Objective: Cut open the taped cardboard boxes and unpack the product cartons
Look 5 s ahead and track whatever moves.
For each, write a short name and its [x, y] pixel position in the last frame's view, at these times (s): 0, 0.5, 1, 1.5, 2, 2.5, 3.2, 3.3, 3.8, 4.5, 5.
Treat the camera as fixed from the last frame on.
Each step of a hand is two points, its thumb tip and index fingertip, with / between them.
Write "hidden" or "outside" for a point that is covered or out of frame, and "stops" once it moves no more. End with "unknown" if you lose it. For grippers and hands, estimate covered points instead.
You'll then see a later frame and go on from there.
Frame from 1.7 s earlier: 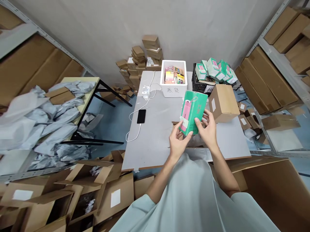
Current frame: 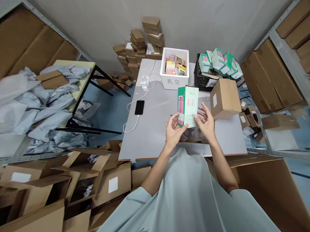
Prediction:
green product carton: [188, 107] [194, 110] [188, 110] [195, 114] [190, 112] [193, 115] [192, 113] [193, 113] [189, 115] [185, 130] [200, 105]
left hand: [189, 123]/[179, 114] [186, 126]/[184, 119] [191, 127]/[182, 118] [187, 130]/[183, 120] [192, 129]/[182, 118] [188, 132]/[187, 123] [187, 127]/[181, 121] [182, 124]/[179, 123] [179, 120]/[178, 119] [177, 112]/[178, 109] [184, 117]/[184, 112]
right hand: [193, 116]/[200, 103] [195, 119]/[199, 107] [191, 121]/[197, 108] [197, 120]/[202, 109] [192, 120]/[202, 106] [195, 120]/[199, 108] [193, 115]/[202, 102] [195, 115]/[201, 103] [188, 128]/[197, 106] [187, 147]/[189, 141] [210, 100]/[216, 91]

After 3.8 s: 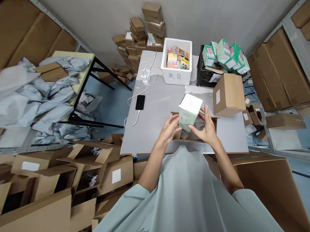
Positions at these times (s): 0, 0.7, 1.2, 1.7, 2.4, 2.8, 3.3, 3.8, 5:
green product carton: [190, 111] [186, 127] [202, 102] [203, 106] [177, 87] [171, 51] [171, 62] stops
open cardboard box with packing wrap: [193, 133] [193, 133] [193, 133] [193, 133] [193, 133] [193, 133] [193, 133] [197, 122] hidden
left hand: [180, 117]/[179, 116] [178, 109]/[179, 105] [185, 115]/[185, 109] [197, 106]/[194, 99] [176, 86]/[170, 89] [169, 52]/[163, 51] [164, 118]/[163, 122] [162, 138]/[165, 140] outside
right hand: [188, 127]/[200, 103] [187, 146]/[189, 139] [214, 98]/[220, 88] [204, 101]/[202, 102] [178, 88]/[180, 84] [168, 52]/[171, 45] [221, 113]/[218, 114] [211, 136]/[207, 134] outside/[57, 229]

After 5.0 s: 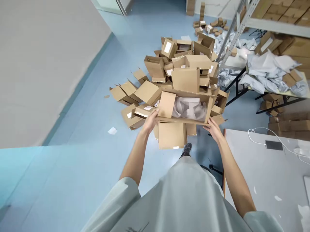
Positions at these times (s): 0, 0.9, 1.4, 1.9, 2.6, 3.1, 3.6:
taped cardboard box with white label: outside outside outside outside [283, 229] [271, 209] [256, 195]
left hand: [157, 105]/[158, 107] [235, 156]/[232, 155] outside outside [294, 212]/[289, 207] [268, 185]/[261, 180] [251, 171]/[247, 170]
right hand: [207, 119]/[206, 115] [252, 182]/[247, 176] outside outside [273, 225]/[268, 215] outside outside/[256, 228]

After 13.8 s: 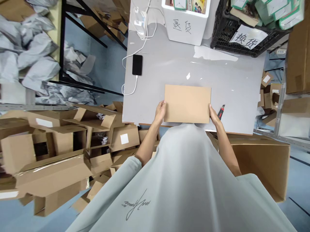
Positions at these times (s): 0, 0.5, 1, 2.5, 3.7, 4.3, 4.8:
taped cardboard box with white label: [187, 104] [184, 102] [190, 99] [182, 98] [186, 98] [175, 98] [179, 92]
red and black utility knife: [221, 112] [221, 112] [221, 112] [161, 97] [184, 98] [236, 103] [216, 103]
left hand: [165, 101]/[167, 102] [156, 85]/[163, 90] [167, 102]/[165, 98] [167, 104]/[170, 92] [166, 103]/[168, 92] [155, 98]/[149, 89] [151, 98]/[148, 91]

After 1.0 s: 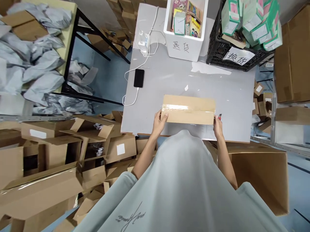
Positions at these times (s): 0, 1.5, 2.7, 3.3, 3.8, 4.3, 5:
taped cardboard box with white label: [188, 110] [181, 110] [185, 110] [174, 109] [178, 104] [202, 115] [194, 114]
red and black utility knife: [220, 117] [158, 110] [181, 111] [232, 113] [213, 115] [231, 116] [176, 126]
left hand: [167, 113]/[165, 109] [167, 115]/[169, 104] [166, 115]/[168, 104] [155, 110]/[150, 102] [151, 109]/[148, 103] [179, 111]/[180, 107] [177, 110]/[181, 103]
right hand: [216, 115]/[209, 114] [171, 111]/[172, 109] [192, 111]/[190, 112] [226, 115]/[228, 117] [207, 111]/[207, 113] [225, 112]/[227, 112] [181, 130]/[184, 120]

